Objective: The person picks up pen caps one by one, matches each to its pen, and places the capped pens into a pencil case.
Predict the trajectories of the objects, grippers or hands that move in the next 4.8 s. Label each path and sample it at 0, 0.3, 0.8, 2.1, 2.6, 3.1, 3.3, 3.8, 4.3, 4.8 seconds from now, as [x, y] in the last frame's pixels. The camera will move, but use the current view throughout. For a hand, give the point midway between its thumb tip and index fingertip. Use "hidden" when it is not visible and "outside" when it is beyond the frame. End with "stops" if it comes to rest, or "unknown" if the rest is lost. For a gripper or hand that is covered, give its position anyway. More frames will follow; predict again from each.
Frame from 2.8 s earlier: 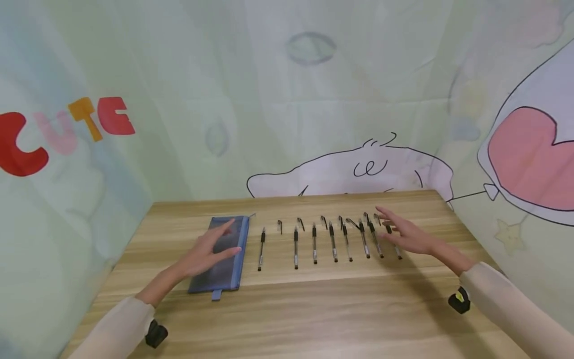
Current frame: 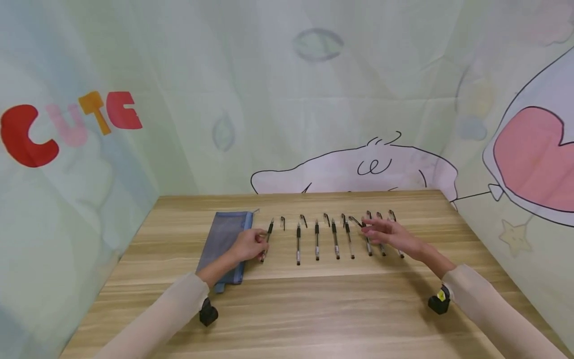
black gel pen: [267, 241] [271, 239] [273, 238] [276, 244] [275, 244] [275, 243] [274, 243] [280, 244] [285, 245] [293, 246]
clear and black pen cap: [283, 222] [283, 222] [283, 222] [283, 222] [283, 222] [284, 220] [283, 221] [291, 216] [310, 215] [318, 211]
left hand: [258, 238] [261, 237] [263, 234] [266, 236] [266, 238] [265, 238] [265, 237] [270, 238] [275, 238] [284, 239]
right hand: [355, 226] [353, 226] [352, 224] [287, 214] [276, 224] [272, 223] [272, 223] [278, 218] [297, 217] [305, 210]

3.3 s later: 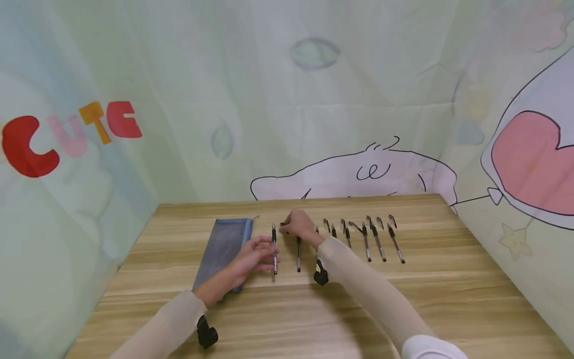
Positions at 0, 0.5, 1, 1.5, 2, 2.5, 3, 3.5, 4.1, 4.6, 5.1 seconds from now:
black gel pen: [274, 249] [281, 250] [285, 251] [294, 252] [300, 253] [302, 254] [303, 254] [305, 254] [303, 251] [301, 250] [300, 247]
clear and black pen cap: [283, 226] [291, 221] [310, 220] [317, 216] [313, 214] [310, 214] [310, 215] [309, 216] stops
left hand: [265, 243] [270, 244] [275, 244] [284, 245] [291, 246] [293, 247] [295, 247] [296, 248] [295, 244] stops
right hand: [272, 229] [278, 224] [297, 222] [305, 216] [300, 213] [297, 213] [298, 214] [297, 215] [294, 220] stops

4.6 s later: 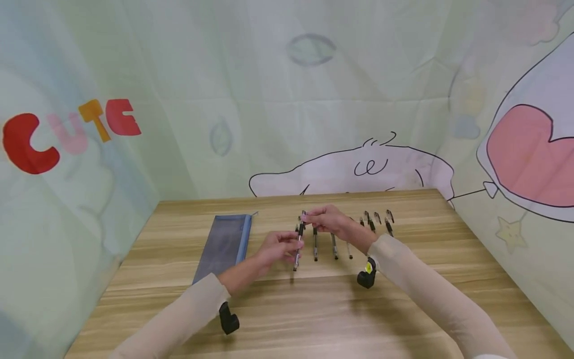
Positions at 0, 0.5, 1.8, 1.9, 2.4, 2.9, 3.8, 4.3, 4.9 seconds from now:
black gel pen: [299, 245] [298, 242] [298, 235] [298, 236] [284, 238] [268, 239] [266, 245] stops
clear and black pen cap: [303, 217] [305, 216] [301, 211] [300, 212] [285, 216] [269, 218] [268, 228] stops
left hand: [293, 240] [293, 235] [292, 231] [290, 231] [275, 234] [261, 235] [259, 240] [260, 238] [286, 239]
right hand: [291, 218] [293, 217] [293, 213] [293, 214] [301, 217] [307, 216] [310, 216] [312, 217] [315, 218]

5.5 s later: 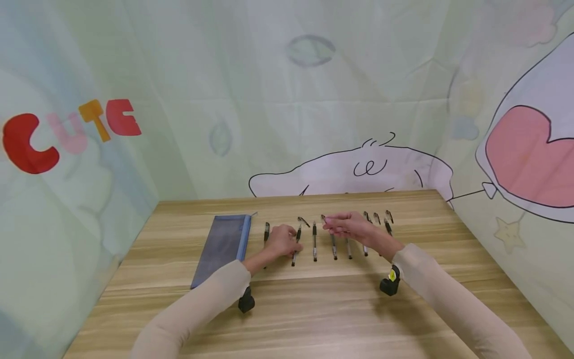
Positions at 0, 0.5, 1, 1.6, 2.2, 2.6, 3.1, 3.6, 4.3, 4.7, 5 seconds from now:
clear and black pen cap: [303, 221] [303, 221] [303, 221] [303, 221] [303, 221] [303, 221] [303, 218] [304, 212] stops
right hand: [315, 219] [314, 220] [318, 218] [309, 213] [299, 212] [293, 215] [292, 218] [293, 213] stops

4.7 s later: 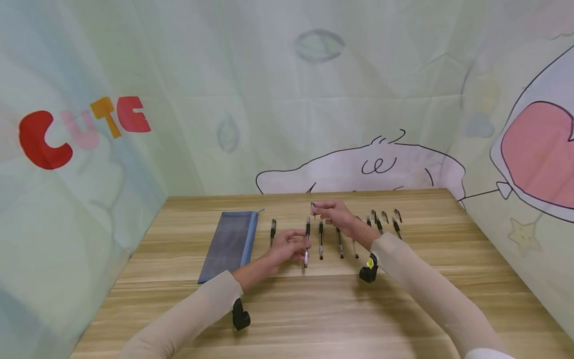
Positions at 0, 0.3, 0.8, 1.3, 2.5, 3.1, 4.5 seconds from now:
black gel pen: [307, 242] [309, 243] [308, 242] [305, 244] [307, 246] [301, 245] [288, 239]
clear and black pen cap: [313, 209] [313, 210] [310, 217] [308, 220] [308, 221] [303, 221] [289, 218]
left hand: [299, 238] [300, 238] [299, 238] [298, 243] [300, 242] [295, 244] [281, 236]
right hand: [302, 208] [301, 210] [298, 216] [297, 217] [297, 218] [300, 219] [311, 225]

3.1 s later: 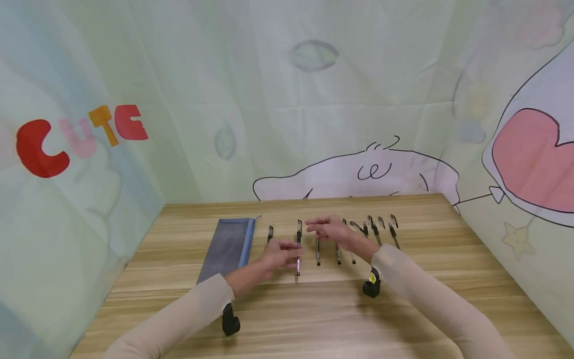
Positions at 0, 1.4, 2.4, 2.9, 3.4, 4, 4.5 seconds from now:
black gel pen: [299, 250] [285, 244] stops
clear and black pen cap: [300, 226] [286, 223] [284, 229] stops
left hand: [292, 249] [278, 242] [277, 248] [288, 237] [303, 241] [309, 242] [307, 244]
right hand: [297, 224] [308, 230] [314, 228] [318, 226] [323, 225] [327, 223] [329, 222]

